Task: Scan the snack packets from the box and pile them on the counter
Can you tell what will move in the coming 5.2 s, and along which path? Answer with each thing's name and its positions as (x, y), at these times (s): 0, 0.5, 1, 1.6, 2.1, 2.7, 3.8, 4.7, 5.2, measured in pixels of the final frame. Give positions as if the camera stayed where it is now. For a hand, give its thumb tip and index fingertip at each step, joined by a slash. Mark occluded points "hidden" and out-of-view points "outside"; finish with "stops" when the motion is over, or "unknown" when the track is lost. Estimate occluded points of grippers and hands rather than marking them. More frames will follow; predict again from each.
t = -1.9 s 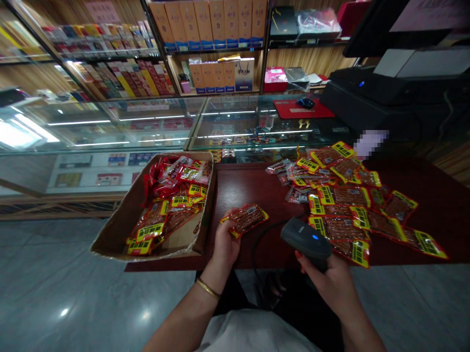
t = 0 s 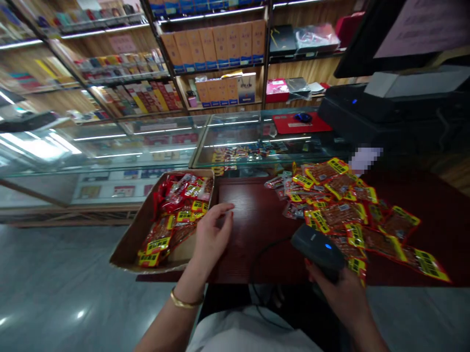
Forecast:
black handheld barcode scanner: (319, 250) (291, 243) (297, 247) (296, 246) (298, 247) (297, 245) (296, 244) (339, 259) (353, 268)
yellow-ended spicy strip packet: hidden hidden (174, 222) (211, 220) (237, 224) (232, 222) (233, 221) (326, 202) (360, 206)
left hand: (230, 215)/(233, 207) (186, 227)/(188, 210) (175, 221)/(178, 226) (205, 225)/(201, 219) (230, 227)/(234, 224) (226, 224)/(229, 221) (226, 223)/(231, 220) (314, 205)/(311, 203) (352, 204)/(358, 203)
right hand: (305, 261)/(308, 269) (282, 257)/(283, 260) (288, 260)/(291, 268) (289, 260)/(290, 265) (290, 259)/(291, 263) (289, 258)/(292, 266) (287, 255)/(290, 263) (324, 267)/(325, 279) (334, 273)/(331, 282)

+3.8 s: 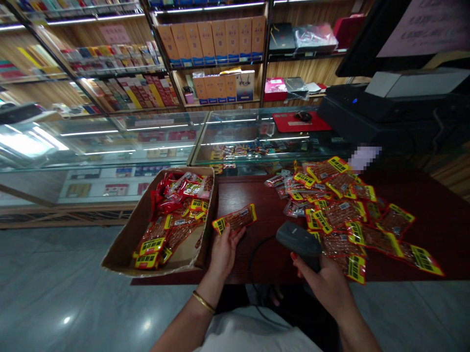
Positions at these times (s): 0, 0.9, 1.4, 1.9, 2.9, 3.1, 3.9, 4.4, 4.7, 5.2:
black handheld barcode scanner: (300, 243) (345, 258) (359, 266) (309, 245) (310, 247) (310, 247) (308, 247) (296, 251) (297, 250) (336, 260)
yellow-ended spicy strip packet: (234, 220) (328, 201) (362, 204) stops
small red snack packet: hidden hidden hidden hidden (181, 194) (219, 221) (246, 225) (242, 224) (243, 223) (317, 202)
left hand: (228, 222)/(232, 219) (318, 204)/(314, 202) (356, 203)/(362, 201) (188, 206)/(193, 199) (192, 201)/(193, 199) (217, 219)/(227, 207) (241, 232)/(248, 221) (240, 229)/(230, 209) (239, 225)/(233, 213) (325, 204)/(314, 197)
right hand: (292, 255)/(295, 263) (330, 266)/(330, 278) (340, 273)/(337, 281) (297, 259)/(298, 263) unknown

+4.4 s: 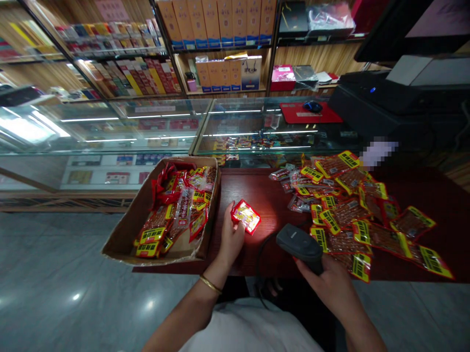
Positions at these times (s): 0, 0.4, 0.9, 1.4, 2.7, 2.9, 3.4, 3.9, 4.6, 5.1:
black handheld barcode scanner: (300, 246) (302, 245) (344, 257) (333, 251) (314, 244) (318, 245) (301, 249) (290, 262) (293, 258) (326, 251)
small red snack packet: (245, 216) (246, 215) (323, 198) (388, 213) stops
narrow clear snack packet: (184, 206) (184, 206) (184, 206) (184, 206) (237, 209) (251, 222) (249, 223) (252, 222) (246, 219) (348, 197)
left hand: (243, 221)/(233, 201) (243, 217)/(236, 205) (336, 200)/(324, 192) (319, 206)/(315, 194) (225, 211)/(239, 211) (244, 225)/(257, 224) (246, 223)/(242, 206) (246, 221)/(252, 211) (243, 217)/(246, 208) (353, 198)/(361, 191)
right hand: (298, 258)/(297, 254) (299, 257)/(297, 250) (334, 267)/(332, 272) (325, 260)/(324, 267) (303, 257)/(303, 262) (306, 257)/(306, 261) (297, 261)/(296, 256) (297, 275)/(289, 263) (299, 272)/(291, 262) (321, 262)/(318, 258)

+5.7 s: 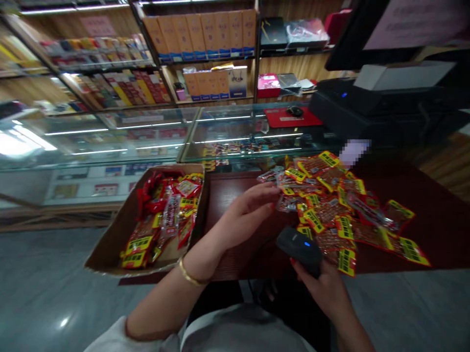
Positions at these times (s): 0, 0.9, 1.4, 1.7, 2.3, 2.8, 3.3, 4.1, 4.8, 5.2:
black handheld barcode scanner: (300, 250) (292, 246) (300, 248) (294, 246) (286, 247) (286, 247) (285, 248) (305, 254) (285, 245) (284, 246)
small red snack packet: hidden (190, 187) (241, 221) (240, 218) (230, 210) (229, 210) (228, 210) (346, 205) (360, 199) (360, 199)
left hand: (272, 206)/(281, 194) (182, 188)/(186, 183) (237, 231)/(241, 228) (235, 237)/(243, 223) (228, 219)/(222, 206) (228, 220)/(226, 208) (230, 218)/(226, 210) (359, 199)/(360, 195) (168, 210)/(171, 203) (168, 224)/(165, 204)
right hand: (293, 261)/(293, 264) (285, 260)/(286, 261) (291, 261)/(291, 262) (286, 258)/(288, 263) (281, 258)/(284, 267) (281, 259)/(282, 263) (283, 259)/(279, 257) (302, 263)/(298, 259) (279, 258)/(281, 264) (278, 262)/(279, 261)

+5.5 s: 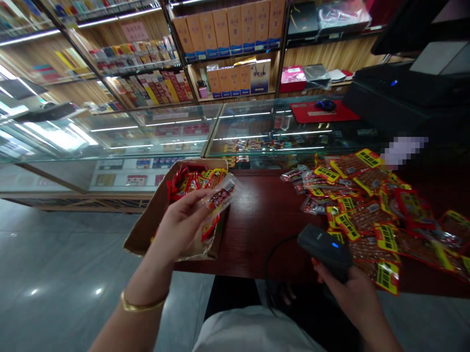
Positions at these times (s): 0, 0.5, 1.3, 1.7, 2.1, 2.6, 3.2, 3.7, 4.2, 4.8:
black handheld barcode scanner: (325, 250) (328, 254) (326, 252) (335, 252) (352, 262) (327, 253) (317, 250) (322, 251) (333, 254) (330, 252)
narrow clear snack packet: (220, 196) (272, 225) (272, 225) (289, 209) (409, 180) (403, 205) stops
yellow-ended spicy strip packet: (216, 184) (216, 184) (216, 184) (216, 184) (216, 184) (216, 184) (216, 184) (209, 181) (261, 207) (266, 224)
left hand: (217, 205)/(215, 194) (266, 228)/(270, 219) (264, 227)/(271, 219) (286, 211)/(283, 202) (412, 189)/(419, 179) (244, 194)/(245, 183) (211, 189)/(205, 193) (209, 185)/(208, 185) (253, 217)/(258, 205) (252, 226)/(262, 219)
right hand: (316, 263)/(318, 267) (321, 266)/(320, 265) (320, 264)/(320, 260) (327, 262)/(325, 264) (341, 269)/(340, 274) (321, 264)/(320, 272) (307, 264)/(311, 274) (312, 265)/(314, 272) (321, 265)/(321, 269) (318, 264)/(318, 265)

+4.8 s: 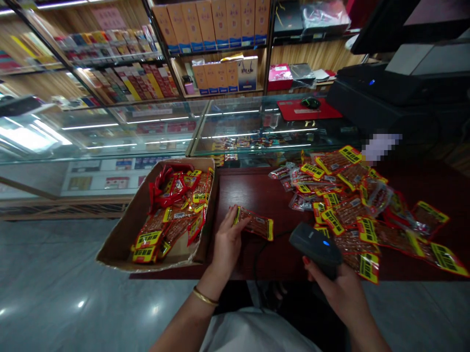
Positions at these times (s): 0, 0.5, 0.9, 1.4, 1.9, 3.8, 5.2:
black handheld barcode scanner: (316, 248) (309, 248) (311, 249) (309, 249) (308, 250) (303, 241) (314, 258)
left hand: (240, 227)/(250, 219) (242, 229)/(249, 220) (246, 230)/(237, 208) (244, 223)/(241, 210) (245, 223)/(241, 210) unknown
right hand: (305, 261)/(305, 262) (302, 261)/(303, 264) (302, 261)/(304, 264) (301, 263)/(304, 271) (300, 263)/(302, 269) (295, 254)/(294, 255) (306, 273)/(309, 279)

